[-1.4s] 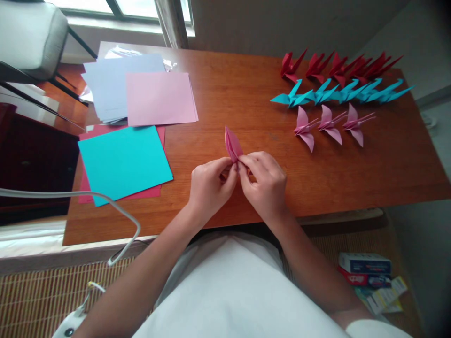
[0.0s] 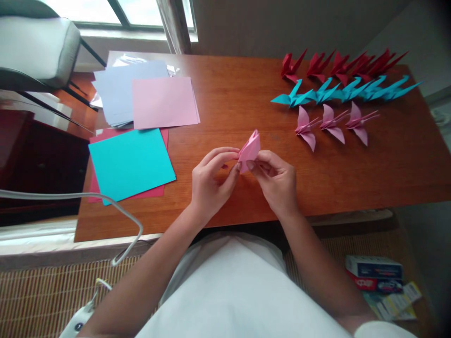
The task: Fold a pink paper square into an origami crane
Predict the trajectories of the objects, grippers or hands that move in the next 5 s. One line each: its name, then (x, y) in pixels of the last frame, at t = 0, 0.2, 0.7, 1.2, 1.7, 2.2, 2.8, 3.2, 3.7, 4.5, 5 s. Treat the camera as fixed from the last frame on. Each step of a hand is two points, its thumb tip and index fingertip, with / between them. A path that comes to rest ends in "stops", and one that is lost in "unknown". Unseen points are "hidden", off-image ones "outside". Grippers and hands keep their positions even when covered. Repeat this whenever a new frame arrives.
partly folded pink origami paper: (249, 153) (263, 162) (267, 165) (263, 165) (262, 166) (250, 163) (251, 161) (261, 156) (262, 152) (256, 150) (252, 157)
left hand: (242, 166)/(245, 161) (245, 171)/(247, 165) (248, 177)/(248, 175) (246, 175)/(249, 169) (246, 175)/(248, 172) (252, 175)/(245, 175) (255, 176)/(247, 186) (256, 174)/(250, 184) (254, 174)/(248, 182) (258, 181)/(251, 184) (252, 173)/(253, 173)
right hand: (248, 163)/(245, 159) (249, 168)/(246, 164) (250, 172)/(247, 168) (248, 171)/(246, 169) (247, 172)/(243, 172) (247, 169)/(247, 173) (247, 160)/(251, 171) (258, 150)/(266, 163) (260, 148)/(266, 159) (254, 149)/(258, 158) (246, 159)/(253, 164)

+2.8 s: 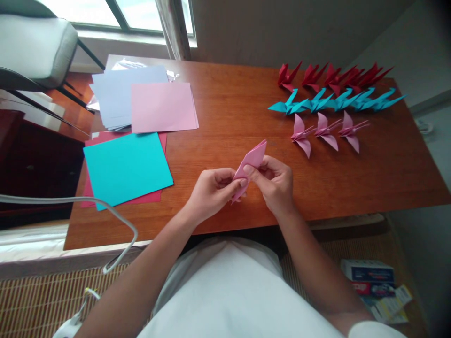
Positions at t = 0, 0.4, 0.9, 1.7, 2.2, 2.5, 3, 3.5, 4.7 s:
partly folded pink origami paper: (249, 167) (259, 162) (260, 159) (255, 157) (250, 163) (247, 173) (244, 173) (243, 169) (241, 166)
left hand: (253, 182)/(245, 192) (254, 180)/(248, 190) (252, 180)/(246, 188) (256, 187)/(249, 190) (251, 180)/(251, 179) (250, 183)/(249, 189) (250, 180)/(246, 189) (245, 178)/(243, 187) (243, 175)/(245, 177)
right hand: (245, 166)/(250, 176) (257, 157)/(263, 169) (258, 155)/(264, 165) (253, 156)/(256, 164) (244, 165)/(251, 170) (244, 164)/(248, 170) (251, 156)/(253, 151) (251, 159)/(257, 154) (240, 171)/(239, 162)

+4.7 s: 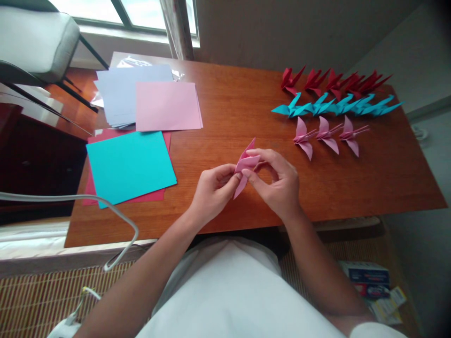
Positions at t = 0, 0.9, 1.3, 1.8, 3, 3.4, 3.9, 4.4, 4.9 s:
partly folded pink origami paper: (246, 166) (248, 166) (243, 163) (241, 164) (240, 165) (237, 163) (236, 161) (241, 159) (247, 161)
left hand: (248, 176)/(249, 177) (249, 175)/(249, 183) (246, 169)/(251, 176) (244, 169)/(251, 174) (244, 170)/(247, 178) (244, 168)/(245, 177) (242, 165)/(242, 175) (239, 167)/(245, 166) (247, 174)/(245, 177)
right hand: (245, 172)/(245, 163) (245, 169)/(243, 173) (249, 169)/(243, 165) (250, 166)/(243, 161) (248, 179)/(237, 178) (247, 181)/(236, 182) (245, 173)/(245, 175) (248, 169)/(250, 173) (250, 165)/(248, 161)

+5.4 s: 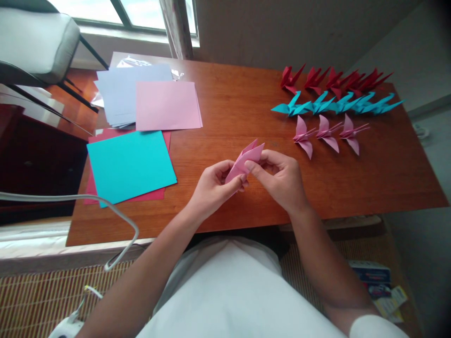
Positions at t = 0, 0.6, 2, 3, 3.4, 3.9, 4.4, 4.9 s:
partly folded pink origami paper: (243, 163) (241, 164) (239, 166) (233, 158) (237, 157) (238, 160) (236, 162) (231, 162)
left hand: (253, 178)/(246, 179) (247, 175)/(243, 180) (241, 167)/(247, 174) (235, 160)/(239, 167) (239, 163)/(244, 172) (245, 173)/(244, 177) (241, 175)/(240, 180) (238, 177)/(237, 179)
right hand: (246, 165)/(246, 169) (244, 168)/(242, 162) (241, 179)/(228, 178) (246, 178)/(238, 167) (245, 163)/(242, 163) (245, 164)/(243, 164) (249, 162)/(247, 158) (231, 191)/(216, 193)

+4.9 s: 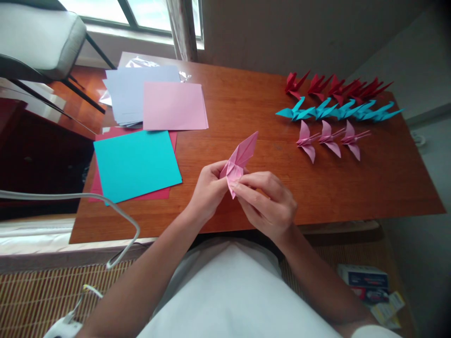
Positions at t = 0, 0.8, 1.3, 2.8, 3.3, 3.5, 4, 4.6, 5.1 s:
partly folded pink origami paper: (238, 163) (234, 160) (235, 160) (241, 164) (244, 165) (245, 166) (243, 166) (247, 174) (253, 164)
left hand: (244, 178)/(243, 180) (242, 163)/(248, 165) (238, 160)/(247, 167) (247, 167)/(251, 175) (251, 169)/(255, 178) (251, 169)/(254, 178) (247, 167)/(246, 186) (254, 172)/(238, 191) (257, 172)/(252, 184)
right hand: (238, 192)/(225, 193) (240, 187)/(229, 187) (242, 189)/(232, 187) (244, 172)/(241, 163) (245, 172)/(243, 165) (245, 170)/(245, 168) (242, 169)/(242, 168) (246, 172)/(254, 184) (255, 164)/(257, 176)

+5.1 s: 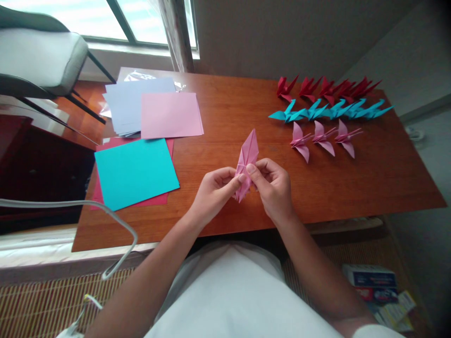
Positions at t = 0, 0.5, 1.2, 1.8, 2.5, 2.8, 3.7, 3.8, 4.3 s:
partly folded pink origami paper: (246, 166) (253, 165) (258, 161) (257, 161) (247, 170) (247, 173) (241, 180) (240, 181) (240, 167)
left hand: (249, 174)/(247, 186) (258, 187)/(252, 192) (253, 179)/(251, 186) (244, 178)/(249, 181) (249, 177)/(252, 179) (250, 178)/(251, 182) (244, 175)/(248, 179) (243, 175)/(247, 178) (241, 171)/(245, 170)
right hand: (248, 167)/(251, 178) (245, 167)/(251, 177) (252, 158)/(257, 172) (255, 167)/(252, 156) (243, 176)/(245, 172) (246, 173)/(240, 170) (241, 176)/(234, 173) (242, 176)/(233, 174) (243, 173)/(239, 166)

